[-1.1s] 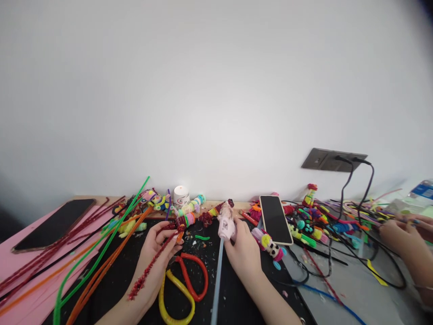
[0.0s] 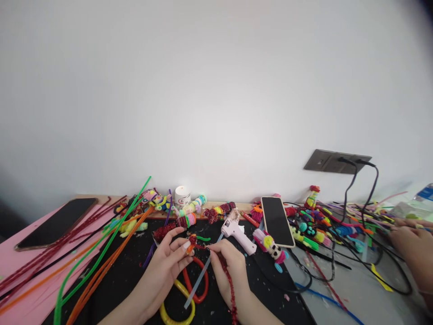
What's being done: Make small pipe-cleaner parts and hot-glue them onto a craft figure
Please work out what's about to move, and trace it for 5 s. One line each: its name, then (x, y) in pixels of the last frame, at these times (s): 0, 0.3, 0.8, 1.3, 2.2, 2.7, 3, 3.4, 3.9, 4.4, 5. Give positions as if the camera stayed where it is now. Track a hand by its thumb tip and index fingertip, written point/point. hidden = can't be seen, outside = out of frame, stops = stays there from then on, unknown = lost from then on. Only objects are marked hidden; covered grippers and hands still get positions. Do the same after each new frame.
orange craft piece with red tinsel pipe cleaner: (194, 244) (194, 244) (193, 242) (194, 242) (199, 290) (206, 268) (205, 263) (203, 265) (203, 266) (200, 263) (196, 255)
left hand: (190, 243)/(184, 228) (190, 245)/(186, 230) (190, 241)/(186, 229) (190, 243)/(186, 229) (196, 292)/(208, 251) (203, 263)/(200, 245) (200, 259)/(197, 251) (201, 256)/(199, 275) (202, 269)/(194, 290) (195, 261)/(188, 280) (195, 250)/(185, 274)
right hand: (214, 251)/(206, 254) (214, 249)/(211, 258) (212, 252)/(209, 261) (214, 248)/(211, 257) (203, 267)/(209, 270) (212, 247)/(210, 249) (214, 246)/(212, 248) (214, 250)/(213, 251) (204, 258)/(204, 255) (206, 259)/(200, 261) (203, 273)/(191, 274)

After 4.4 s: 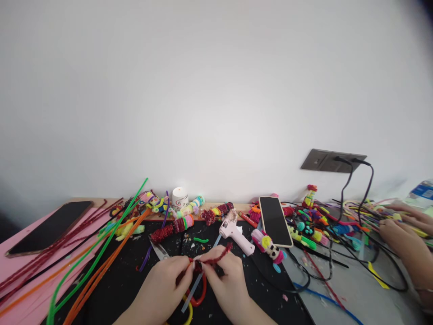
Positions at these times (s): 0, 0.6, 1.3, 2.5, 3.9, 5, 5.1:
orange craft piece with red tinsel pipe cleaner: (198, 265) (193, 257) (195, 249) (196, 249) (197, 252) stops
left hand: (192, 264)/(185, 283) (192, 252)/(182, 277) (192, 249)/(190, 269) (193, 252)/(190, 269) (195, 255)/(191, 272) (196, 255)/(187, 278) (193, 254)/(184, 276)
right hand: (203, 261)/(197, 263) (200, 275)/(187, 277) (206, 257)/(203, 259) (200, 258)/(203, 262) (200, 258)/(206, 266) (201, 255)/(199, 266) (201, 256)/(201, 265)

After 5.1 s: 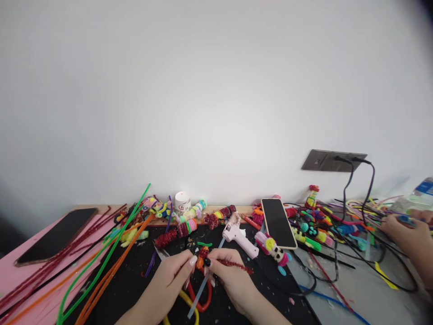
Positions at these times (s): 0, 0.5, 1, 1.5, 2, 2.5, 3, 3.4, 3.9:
orange craft piece with red tinsel pipe cleaner: (202, 256) (200, 265) (200, 264) (200, 263) (199, 261) stops
left hand: (198, 257)/(189, 280) (197, 265)/(203, 272) (194, 261)/(202, 240) (196, 261)/(196, 232) stops
right hand: (205, 259)/(205, 268) (202, 271)/(203, 278) (202, 268)/(203, 277) (203, 266)/(205, 276) (205, 264)/(207, 272) (206, 261)/(207, 270) (206, 260)/(208, 270) (205, 259)/(208, 269) (207, 264)/(207, 273)

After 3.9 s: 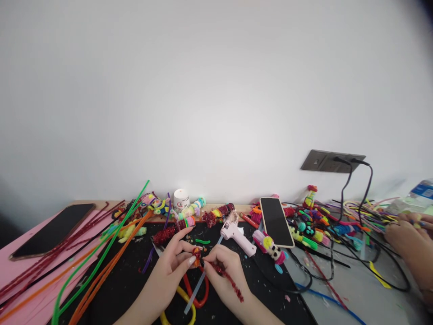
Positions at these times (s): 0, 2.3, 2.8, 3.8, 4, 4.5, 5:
pale pink hot glue gun: (235, 232) hidden hidden (220, 234) (231, 223) (234, 232) (234, 232)
orange craft piece with red tinsel pipe cleaner: (198, 255) (184, 241) (184, 241) (183, 238) (183, 238) (193, 248) (198, 254)
left hand: (194, 254)/(192, 229) (185, 238)/(175, 218) (184, 238)/(175, 219) (181, 236)/(173, 218) (181, 236)/(172, 219) (189, 246)/(183, 225) (194, 251)/(189, 226)

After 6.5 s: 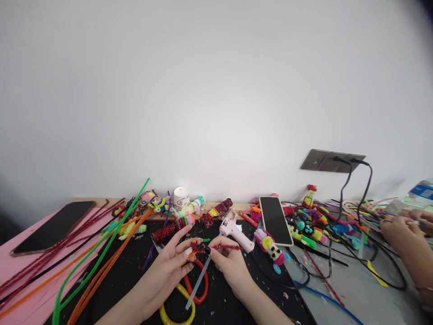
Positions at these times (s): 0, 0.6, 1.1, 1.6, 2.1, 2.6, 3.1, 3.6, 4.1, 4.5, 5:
orange craft piece with red tinsel pipe cleaner: (195, 250) (194, 248) (193, 248) (198, 261) (202, 259) (198, 260) (197, 254) stops
left hand: (192, 247)/(191, 224) (191, 246)/(190, 225) (190, 247)/(190, 224) (196, 262)/(195, 255) (200, 271)/(200, 262) (193, 260)/(196, 250) (189, 254)/(190, 240) (194, 253)/(192, 239) (195, 251)/(195, 237) (193, 253)/(196, 234) (196, 254)/(195, 233)
right hand: (207, 248)/(209, 253) (206, 249)/(207, 254) (206, 251)/(204, 253) (208, 252)/(208, 254) (205, 255)/(203, 252) (204, 260)/(198, 262) (202, 263)/(195, 268) (204, 261)/(197, 265) (207, 262)/(199, 264) stops

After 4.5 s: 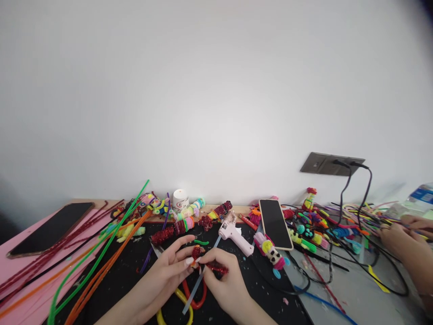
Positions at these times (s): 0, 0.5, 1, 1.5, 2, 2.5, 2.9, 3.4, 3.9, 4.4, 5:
left hand: (192, 257)/(195, 237) (195, 258)/(193, 236) (196, 257)/(194, 236) (193, 253)/(191, 233) (194, 256)/(190, 234) (191, 259)/(192, 235) (193, 258)/(191, 234) (194, 259)/(192, 234) (195, 258)/(192, 233) (193, 259)/(201, 247) (192, 259)/(202, 246)
right hand: (207, 267)/(198, 267) (207, 266)/(198, 265) (210, 265)/(200, 266) (205, 265)/(200, 263) (205, 260)/(203, 267) (205, 267)/(206, 277) (207, 263)/(207, 274) (207, 261)/(205, 270) (206, 262)/(205, 272) (207, 261)/(204, 269) (208, 260)/(205, 268)

